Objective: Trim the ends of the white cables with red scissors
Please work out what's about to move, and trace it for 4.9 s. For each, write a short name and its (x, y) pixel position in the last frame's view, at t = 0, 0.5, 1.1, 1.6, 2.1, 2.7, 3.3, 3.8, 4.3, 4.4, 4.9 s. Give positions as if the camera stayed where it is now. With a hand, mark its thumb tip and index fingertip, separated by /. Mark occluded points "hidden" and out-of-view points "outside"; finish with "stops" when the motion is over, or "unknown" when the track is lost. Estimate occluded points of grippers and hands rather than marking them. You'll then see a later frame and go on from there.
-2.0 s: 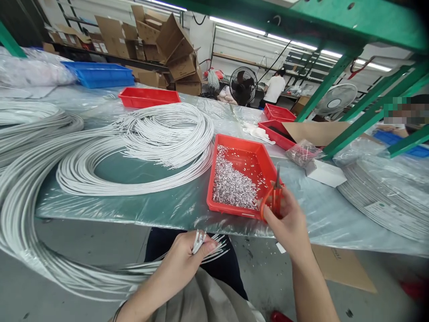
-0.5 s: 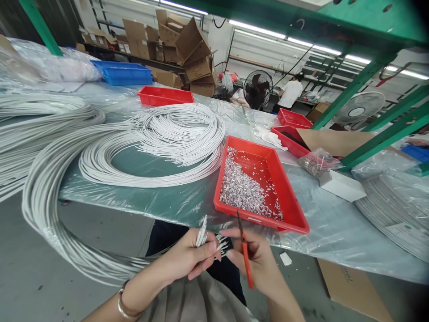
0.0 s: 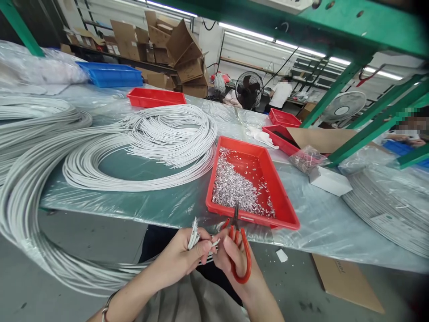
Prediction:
red-handled scissors: (237, 240) (236, 234) (233, 232) (243, 243) (261, 193) (255, 245) (218, 261) (217, 262) (224, 263) (223, 262) (220, 235)
long bundle of white cables: (28, 241) (31, 241) (28, 239) (31, 240) (30, 238) (14, 241) (4, 246) (4, 248) (13, 246) (13, 247) (9, 246)
left hand: (215, 240)/(207, 256) (218, 238)/(212, 247) (219, 242)/(208, 245) (220, 242)/(209, 247) (205, 250)/(204, 258) (187, 243)/(179, 251) (186, 232)/(195, 238) (197, 245)/(191, 244) (196, 241)/(192, 249) (194, 239)/(192, 251) (201, 244)/(201, 257)
right hand: (224, 234)/(216, 243) (223, 230)/(217, 242) (223, 229)/(218, 241) (217, 236)/(214, 243) (253, 195)/(257, 192) (254, 265)/(235, 223) (222, 310)/(207, 239) (221, 298)/(209, 243) (230, 273)/(210, 246) (229, 270)/(209, 246) (206, 234)/(204, 248)

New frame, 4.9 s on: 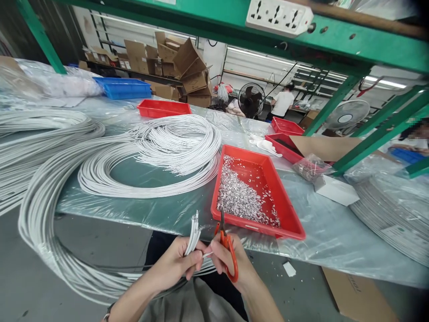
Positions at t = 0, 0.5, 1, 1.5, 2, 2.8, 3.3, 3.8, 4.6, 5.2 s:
red-handled scissors: (226, 243) (222, 245) (224, 246) (234, 252) (236, 253) (240, 250) (257, 223) (229, 267) (244, 253) (239, 244)
left hand: (207, 251)/(207, 265) (212, 266)/(211, 276) (214, 261)/(208, 270) (210, 248)/(206, 258) (212, 251)/(210, 265) (213, 261)/(208, 274) (202, 237)/(201, 244) (208, 246)/(203, 253) (209, 247)/(207, 266) (216, 247)/(215, 260)
right hand: (212, 242)/(210, 256) (217, 245)/(217, 263) (217, 242)/(215, 261) (213, 246)/(215, 252) (221, 244)/(213, 254) (225, 235)/(219, 239) (248, 229)/(251, 202) (234, 282)/(219, 249) (223, 259)/(222, 254) (221, 236)/(223, 252)

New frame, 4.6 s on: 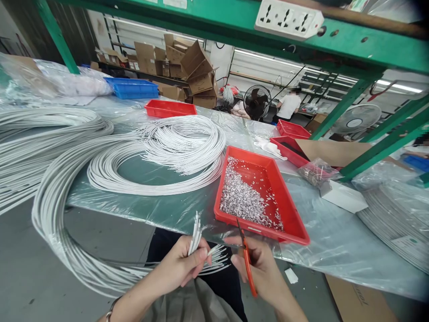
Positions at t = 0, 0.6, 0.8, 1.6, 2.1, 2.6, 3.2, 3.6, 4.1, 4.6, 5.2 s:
red-handled scissors: (245, 253) (241, 245) (233, 240) (236, 264) (269, 201) (221, 266) (225, 267) (229, 255) (233, 239) (235, 243) (232, 237)
long bundle of white cables: (55, 240) (61, 235) (61, 235) (59, 235) (55, 237) (53, 237) (51, 237) (44, 258) (46, 241) (51, 238) (51, 237)
left hand: (211, 246)/(208, 265) (218, 247)/(216, 259) (217, 247)/(211, 263) (212, 263)/(212, 278) (210, 244)/(216, 256) (205, 234)/(200, 235) (204, 241)/(199, 255) (208, 240)/(208, 256) (217, 245)/(210, 253) (214, 240)/(207, 254) (220, 247)/(208, 252)
right hand: (224, 259)/(224, 254) (223, 236)/(225, 252) (223, 235)/(224, 256) (214, 255)/(207, 262) (262, 202)/(265, 201) (221, 291)/(216, 245) (228, 278)/(217, 248) unknown

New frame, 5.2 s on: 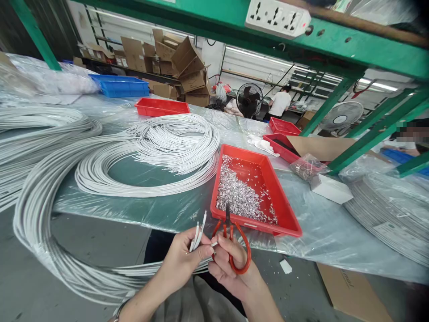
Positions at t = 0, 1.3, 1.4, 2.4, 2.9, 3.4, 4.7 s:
red-handled scissors: (229, 234) (244, 262) (238, 262) (241, 265) (242, 263) (252, 251) (243, 254)
left hand: (218, 244)/(207, 251) (211, 238)/(214, 239) (213, 240)/(215, 243) (214, 243)/(212, 251) (216, 245)/(212, 252) (216, 246)/(216, 266) (215, 243)/(210, 259)
right hand: (218, 233)/(213, 246) (251, 294)/(234, 241) (249, 292)/(229, 246) (258, 295)/(231, 255) (251, 280)/(232, 244) (232, 252)/(225, 241) (219, 247)/(213, 245)

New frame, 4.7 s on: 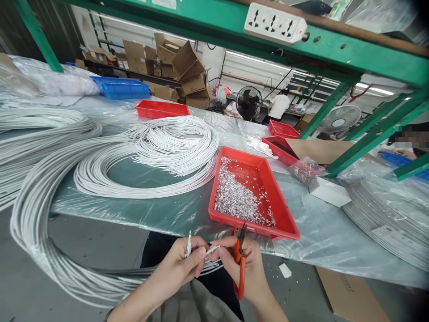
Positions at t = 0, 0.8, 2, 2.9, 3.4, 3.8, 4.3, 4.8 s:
red-handled scissors: (239, 257) (227, 242) (242, 256) (239, 241) (234, 235) (262, 234) (267, 199) (248, 248)
long bundle of white cables: (36, 249) (36, 250) (36, 248) (41, 244) (45, 243) (43, 240) (39, 245) (31, 244)
left hand: (212, 245)/(207, 261) (213, 244)/(210, 255) (216, 262)/(209, 273) (216, 244)/(212, 254) (216, 251)/(214, 263) (215, 244)/(211, 255) (207, 265)/(204, 279) (190, 235)/(191, 252)
right hand: (215, 249)/(209, 247) (217, 238)/(215, 256) (218, 266)/(214, 262) (213, 243)/(222, 245) (223, 239)/(226, 253) (241, 226)/(243, 236) (262, 199)/(272, 209) (242, 253)/(236, 232)

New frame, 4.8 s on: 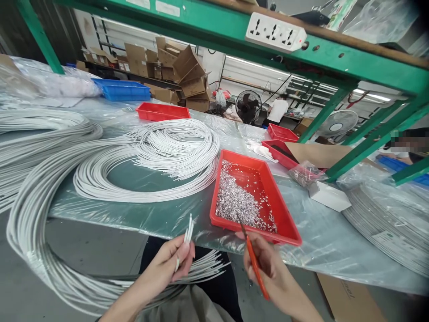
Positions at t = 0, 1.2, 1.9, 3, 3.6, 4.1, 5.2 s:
red-handled scissors: (252, 256) (218, 277) (223, 280) (230, 244) (234, 258) (236, 250) (235, 258)
left hand: (192, 241)/(193, 259) (200, 254)/(195, 258) (203, 255)/(198, 263) (211, 256)/(210, 264) (208, 251)/(204, 261) stops
right hand: (246, 261)/(239, 239) (220, 306)/(211, 261) (226, 293)/(215, 260) (220, 243)/(219, 260) (208, 257)/(214, 253) (215, 248)/(211, 249) (209, 256)/(206, 254)

